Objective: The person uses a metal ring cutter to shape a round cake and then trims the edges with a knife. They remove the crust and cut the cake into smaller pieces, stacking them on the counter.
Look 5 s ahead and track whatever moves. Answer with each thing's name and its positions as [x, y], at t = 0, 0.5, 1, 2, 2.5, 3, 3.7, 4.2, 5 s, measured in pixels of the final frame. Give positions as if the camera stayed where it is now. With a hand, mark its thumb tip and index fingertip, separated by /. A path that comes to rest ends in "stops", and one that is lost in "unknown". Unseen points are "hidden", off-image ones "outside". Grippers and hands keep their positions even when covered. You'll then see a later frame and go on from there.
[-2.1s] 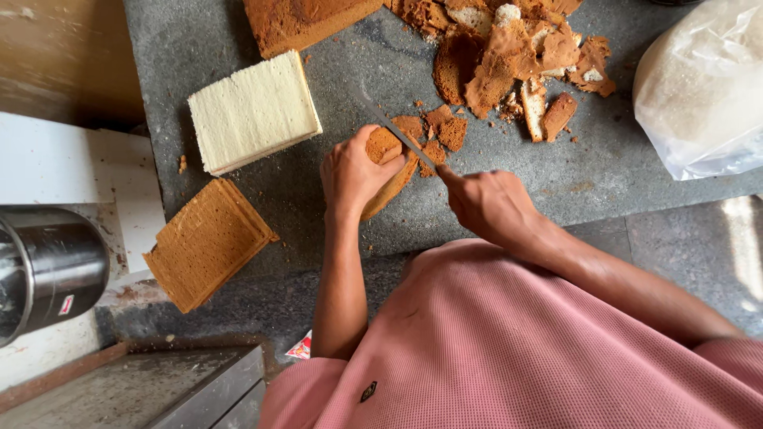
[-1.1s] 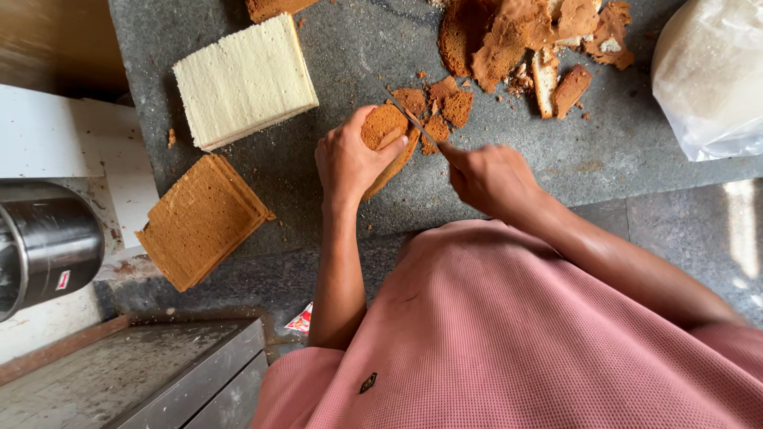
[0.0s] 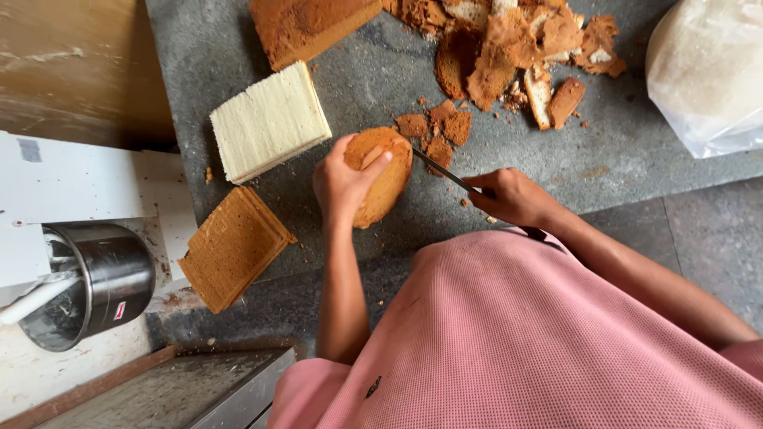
round brown cake: [381, 174] [389, 160] [403, 148] [404, 147] [405, 150] [397, 158] [390, 168] [385, 169] [404, 131]
long serrated knife: [458, 180] [422, 141] [406, 129] [415, 127] [419, 134] [419, 141] [430, 158] [428, 166] [401, 131]
left hand: [389, 156]/[355, 136] [389, 161]/[353, 132] [417, 141]/[382, 122] [419, 140]/[384, 122] [415, 149]/[382, 127] [409, 154]/[373, 138] [393, 169]/[358, 157] [405, 185]/[359, 152] [419, 132]/[386, 125]
right hand: [473, 196]/[461, 180] [444, 168]/[430, 142] [453, 162]/[435, 139] [445, 151]/[430, 131] [446, 156]/[432, 135] [440, 159]/[426, 141] [459, 182]/[440, 160] [455, 188]/[440, 169] [455, 164]/[432, 139]

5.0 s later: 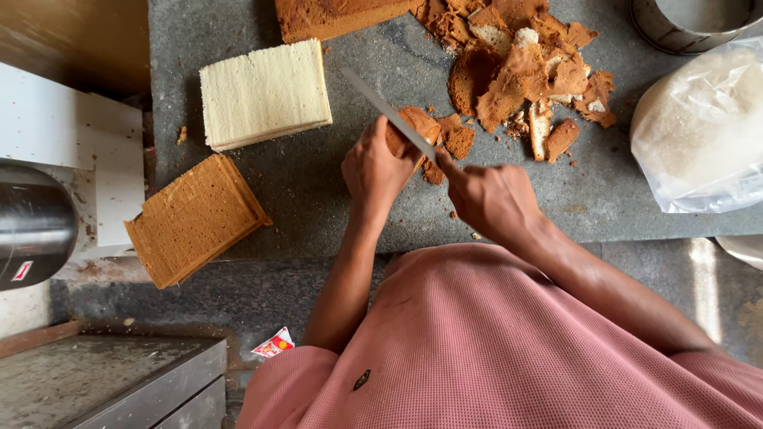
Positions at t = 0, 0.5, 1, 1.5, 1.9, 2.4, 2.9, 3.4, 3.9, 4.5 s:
round brown cake: [409, 136] [407, 138] [408, 140] [400, 150] [400, 153] [397, 160] [383, 163] [378, 166] [383, 161] [398, 153]
long serrated knife: [411, 135] [403, 124] [418, 128] [452, 127] [442, 148] [449, 161] [441, 158] [427, 162] [429, 161] [422, 153]
left hand: [424, 139]/[392, 125] [423, 144]/[385, 121] [424, 146]/[389, 121] [412, 154]/[373, 129] [414, 160]/[378, 128] [394, 188]/[366, 144] [389, 169]/[356, 138] [384, 174]/[352, 144] [397, 168]/[362, 143] [413, 166]/[382, 143]
right hand: [457, 177]/[439, 149] [449, 172]/[434, 143] [447, 158]/[433, 132] [468, 162]/[463, 142] [465, 182]/[458, 178] [468, 183]/[470, 209] [467, 179]/[476, 207] [453, 181]/[459, 205] [449, 181]/[464, 206] [442, 173]/[459, 195]

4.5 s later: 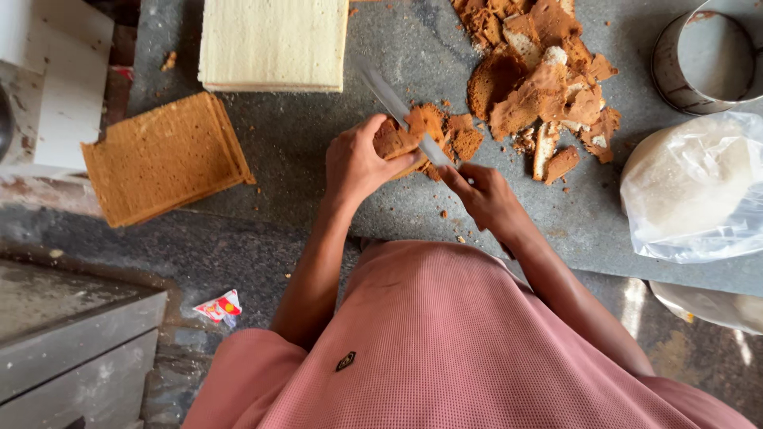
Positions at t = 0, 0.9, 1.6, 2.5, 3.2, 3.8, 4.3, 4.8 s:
round brown cake: [403, 141] [402, 141] [424, 131] [431, 131] [439, 123] [443, 119] [445, 125] [431, 134]
long serrated knife: [429, 147] [447, 164] [447, 153] [452, 145] [467, 127] [467, 139] [494, 106] [475, 117]
left hand: [416, 157]/[389, 127] [419, 151]/[347, 85] [438, 140]/[370, 68] [443, 146]/[388, 63] [443, 143]/[389, 70] [450, 130]/[390, 58] [445, 148]/[389, 89] [438, 142]/[393, 67]
right hand: [445, 172]/[454, 196] [467, 194]/[477, 222] [462, 180]/[471, 198] [462, 165]/[465, 187] [475, 145]/[478, 176] [488, 173]/[489, 197] [508, 136]/[509, 169] [487, 139]/[485, 170]

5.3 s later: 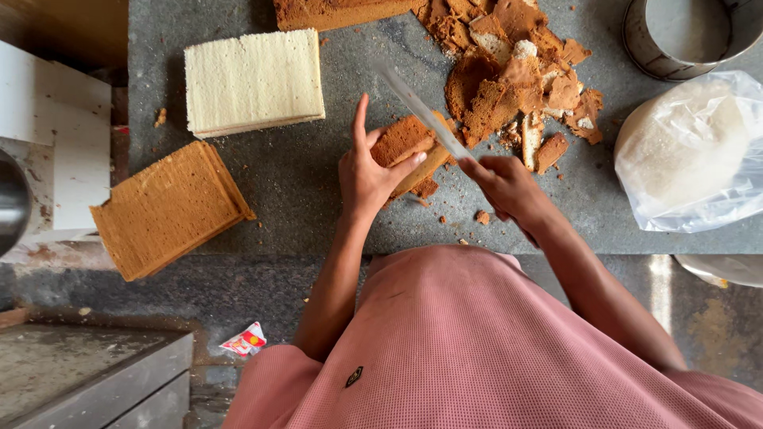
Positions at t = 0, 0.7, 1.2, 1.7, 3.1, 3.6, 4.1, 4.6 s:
round brown cake: [411, 151] [423, 144] [432, 138] [430, 137] [441, 129] [454, 134] [448, 125] [448, 133]
long serrated knife: [451, 142] [459, 150] [453, 146] [461, 131] [456, 124] [463, 118] [458, 117] [464, 131]
left hand: [423, 153]/[363, 96] [434, 150]/[368, 97] [451, 148]/[386, 91] [436, 150]/[371, 102] [450, 152]/[380, 96] [465, 156]/[392, 98] [457, 152]/[395, 98] [451, 157]/[385, 107]
right hand: [464, 160]/[470, 188] [479, 173]/[496, 203] [468, 171]/[485, 198] [479, 160]/[492, 184] [474, 153]/[490, 178] [478, 148]/[485, 165] [476, 150]/[487, 171] [484, 164]/[498, 191]

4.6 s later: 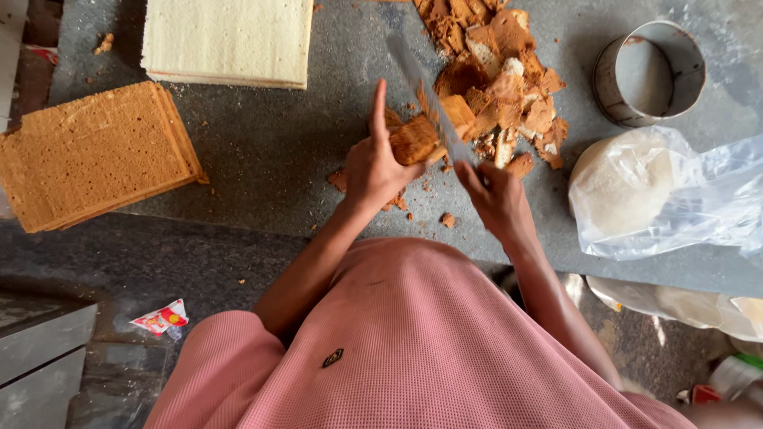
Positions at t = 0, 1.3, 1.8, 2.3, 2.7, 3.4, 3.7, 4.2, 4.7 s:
round brown cake: [429, 132] [200, 164] [206, 196] [274, 157] [274, 144] [300, 164] [297, 168] [288, 168] [302, 170]
long serrated knife: [448, 133] [341, 220] [366, 174] [417, 153] [411, 151] [405, 151] [409, 149] stops
left hand: [431, 156]/[375, 91] [133, 198]/[152, 160] [148, 224]/[165, 195] [250, 153]/[229, 138] [264, 136]/[232, 128] [257, 164]/[209, 147] [297, 166]/[250, 142] [368, 163]/[352, 140] [310, 141]/[282, 118]
right hand: [462, 168]/[469, 197] [369, 225]/[363, 216] [398, 203]/[395, 198] [420, 174]/[428, 172] [412, 172]/[421, 169] [406, 173]/[414, 171] [409, 174]/[419, 169] [414, 169]/[423, 165] [413, 167]/[424, 160]

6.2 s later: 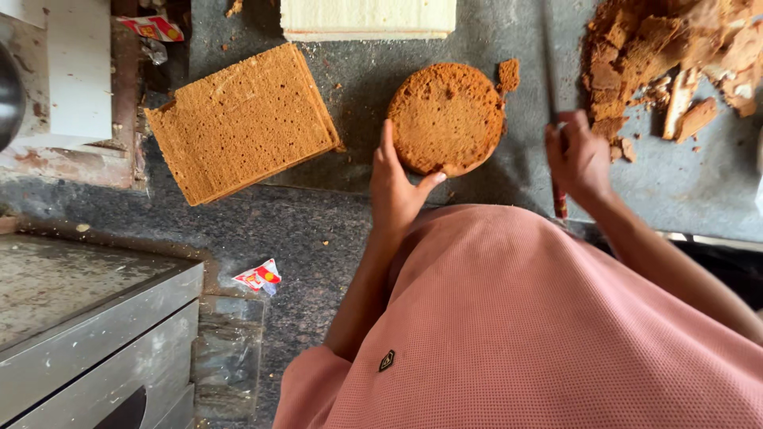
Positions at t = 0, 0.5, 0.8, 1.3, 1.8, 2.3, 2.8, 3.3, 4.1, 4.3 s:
round brown cake: [445, 120] [466, 104] [459, 103] [460, 101] [462, 105] [460, 105] [461, 105] [469, 104] [479, 94] [479, 91]
long serrated knife: [553, 107] [498, 112] [507, 106] [583, 130] [575, 119] [580, 122] [583, 124] [583, 121] [513, 104] [498, 109]
left hand: [443, 175]/[384, 120] [457, 157]/[400, 118] [454, 159]/[400, 124] [473, 135]/[436, 98] [494, 153]/[495, 122] [488, 156]/[492, 139] [497, 149]/[497, 139] [449, 136]/[414, 101] [430, 127]/[417, 104] [441, 119]/[425, 96]
right hand: [551, 130]/[559, 122] [529, 153]/[517, 126] [536, 144]/[525, 121] [575, 155]/[579, 132] [578, 165]/[588, 137] [580, 155]/[590, 127] [586, 151]/[593, 125] [589, 150]/[594, 129] [544, 147]/[540, 129] [538, 133]/[531, 119]

